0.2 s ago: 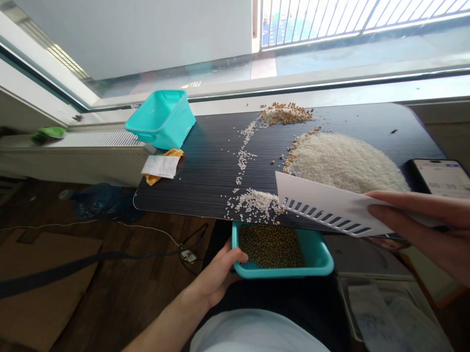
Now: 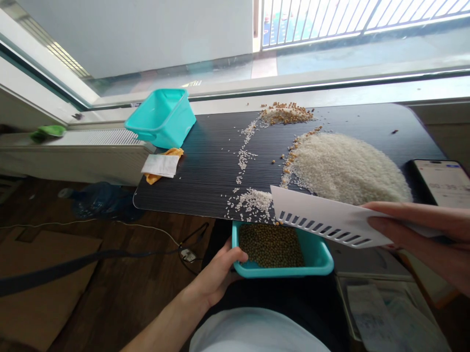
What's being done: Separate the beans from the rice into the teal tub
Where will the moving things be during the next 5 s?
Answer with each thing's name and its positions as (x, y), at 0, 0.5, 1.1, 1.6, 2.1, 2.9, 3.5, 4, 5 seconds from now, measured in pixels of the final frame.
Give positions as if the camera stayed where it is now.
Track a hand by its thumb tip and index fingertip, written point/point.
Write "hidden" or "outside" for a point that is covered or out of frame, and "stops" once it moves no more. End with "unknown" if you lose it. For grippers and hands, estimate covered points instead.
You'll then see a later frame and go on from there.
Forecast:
white slotted plastic scraper: (325, 217) (342, 195) (329, 176) (272, 202) (348, 182) (352, 176) (325, 146) (305, 138) (269, 169)
teal tub with beans: (280, 249) (280, 250) (278, 248) (272, 250) (292, 251) (291, 250) (289, 248) (287, 247) (279, 244)
left hand: (246, 255)/(248, 241) (247, 254)/(251, 240) (243, 253)/(248, 239) (239, 255)/(242, 235) (258, 253)/(261, 241) (256, 251)/(260, 240) (253, 252)/(258, 240) (251, 250)/(256, 240) (246, 248)/(249, 240)
right hand: (372, 220)/(359, 206) (389, 204)/(382, 189) (366, 178)/(363, 172) (293, 202)/(287, 195) (386, 185)/(383, 179) (390, 173)/(385, 172) (348, 139)/(341, 145) (329, 133)/(322, 126) (308, 170)/(293, 169)

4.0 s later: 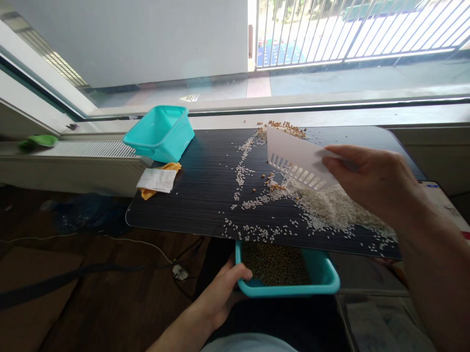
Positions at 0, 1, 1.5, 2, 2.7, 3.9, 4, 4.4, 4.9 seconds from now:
white slotted plastic scraper: (300, 159) (267, 190) (270, 194) (273, 200) (280, 198) (325, 195) (308, 196) (289, 202) (261, 203)
teal tub with beans: (285, 267) (278, 265) (278, 266) (279, 266) (279, 267) (284, 268) (283, 268) (274, 265) (266, 264)
left hand: (249, 272)/(254, 259) (244, 269)/(247, 260) (244, 269)/(248, 259) (244, 271)/(248, 259) (244, 272)/(247, 258) (249, 272)/(252, 263) (247, 272)/(250, 263) (240, 272)/(244, 258) (233, 271)/(236, 261)
right hand: (322, 157)/(315, 149) (304, 192)/(290, 190) (308, 196)/(293, 191) (313, 205)/(298, 196) (314, 204)/(300, 193) (360, 198)/(354, 194) (341, 199)/(328, 193) (326, 203)/(309, 197) (298, 204)/(281, 197)

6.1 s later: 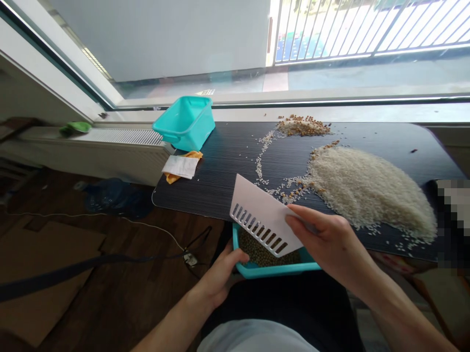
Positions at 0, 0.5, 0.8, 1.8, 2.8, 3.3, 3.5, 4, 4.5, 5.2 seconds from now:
white slotted plastic scraper: (264, 216) (349, 197) (310, 185) (296, 189) (344, 179) (338, 184) (345, 193) (327, 200) (348, 237) (371, 185)
teal tub with beans: (273, 257) (283, 253) (281, 251) (261, 246) (291, 259) (292, 259) (295, 259) (300, 259) (326, 271) (300, 263)
left hand: (247, 255)/(249, 244) (253, 257)/(253, 246) (250, 256)/(251, 248) (234, 252)/(235, 238) (258, 262)/(258, 244) (260, 261)/(259, 243) (261, 261)/(263, 247) (266, 259)/(270, 250) (291, 264)/(291, 253) (266, 263)/(266, 244)
right hand: (292, 219)/(281, 220) (385, 207)/(381, 199) (344, 189)/(331, 183) (331, 190)/(322, 183) (378, 182)/(366, 174) (380, 191)/(365, 182) (385, 201)/(369, 191) (382, 218)/(359, 205) (407, 261)/(384, 242) (417, 198)/(401, 187)

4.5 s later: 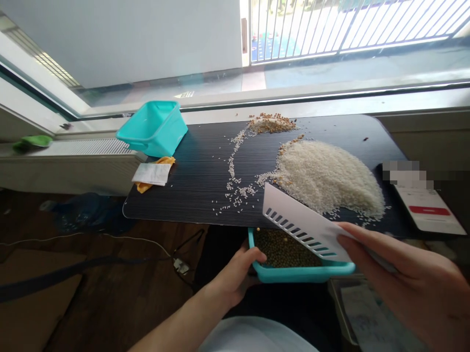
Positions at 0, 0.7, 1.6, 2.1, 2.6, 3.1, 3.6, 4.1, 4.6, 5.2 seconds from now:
white slotted plastic scraper: (303, 224) (322, 173) (322, 177) (317, 178) (311, 182) (321, 189) (319, 194) (313, 185) (304, 177) (302, 192)
teal tub with beans: (295, 257) (273, 254) (271, 252) stops
left hand: (263, 256)/(266, 245) (240, 258)/(244, 241) (239, 257)/(242, 241) (239, 256)/(243, 242) (239, 257)/(245, 241) (239, 257)/(244, 244) (239, 256)/(243, 245) (239, 256)/(242, 240) (238, 257)/(243, 243) (237, 256)/(241, 245)
right hand: (347, 238)/(330, 224) (353, 181)/(347, 173) (351, 183)/(351, 174) (345, 183)/(342, 176) (339, 187)/(336, 180) (351, 194)/(351, 186) (352, 196)/(352, 189) (341, 188)/(342, 181) (333, 181)/(331, 173) (333, 199)/(329, 191)

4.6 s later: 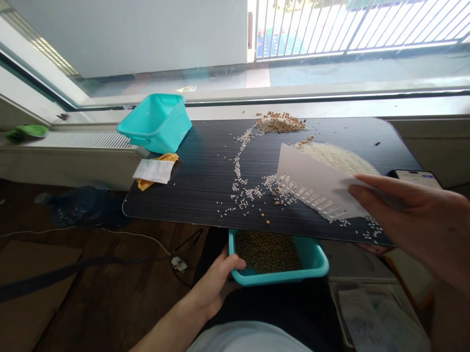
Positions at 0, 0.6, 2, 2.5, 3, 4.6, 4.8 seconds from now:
white slotted plastic scraper: (317, 183) (316, 199) (236, 193) (266, 181) (293, 171) (300, 105) (288, 106)
teal tub with beans: (276, 256) (275, 256) (212, 294) (201, 280) (188, 264) (179, 176) (179, 176)
left hand: (243, 262)/(247, 247) (242, 262)/(245, 249) (179, 312)/(193, 287) unknown
right hand: (352, 190)/(347, 180) (353, 209)/(344, 199) (248, 188)/(252, 184) unknown

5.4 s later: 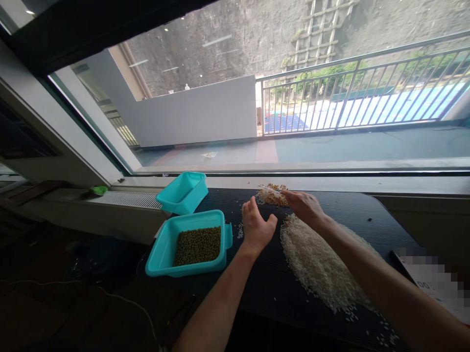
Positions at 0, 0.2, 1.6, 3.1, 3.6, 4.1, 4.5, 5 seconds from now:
white slotted plastic scraper: (273, 192) (275, 194) (262, 197) (284, 193) (276, 193) (271, 193) (267, 193) (262, 193)
left hand: (270, 215)/(253, 196) (271, 210)/(253, 194) (276, 225)/(250, 205) (284, 250)/(263, 220) (284, 245)/(261, 217) stops

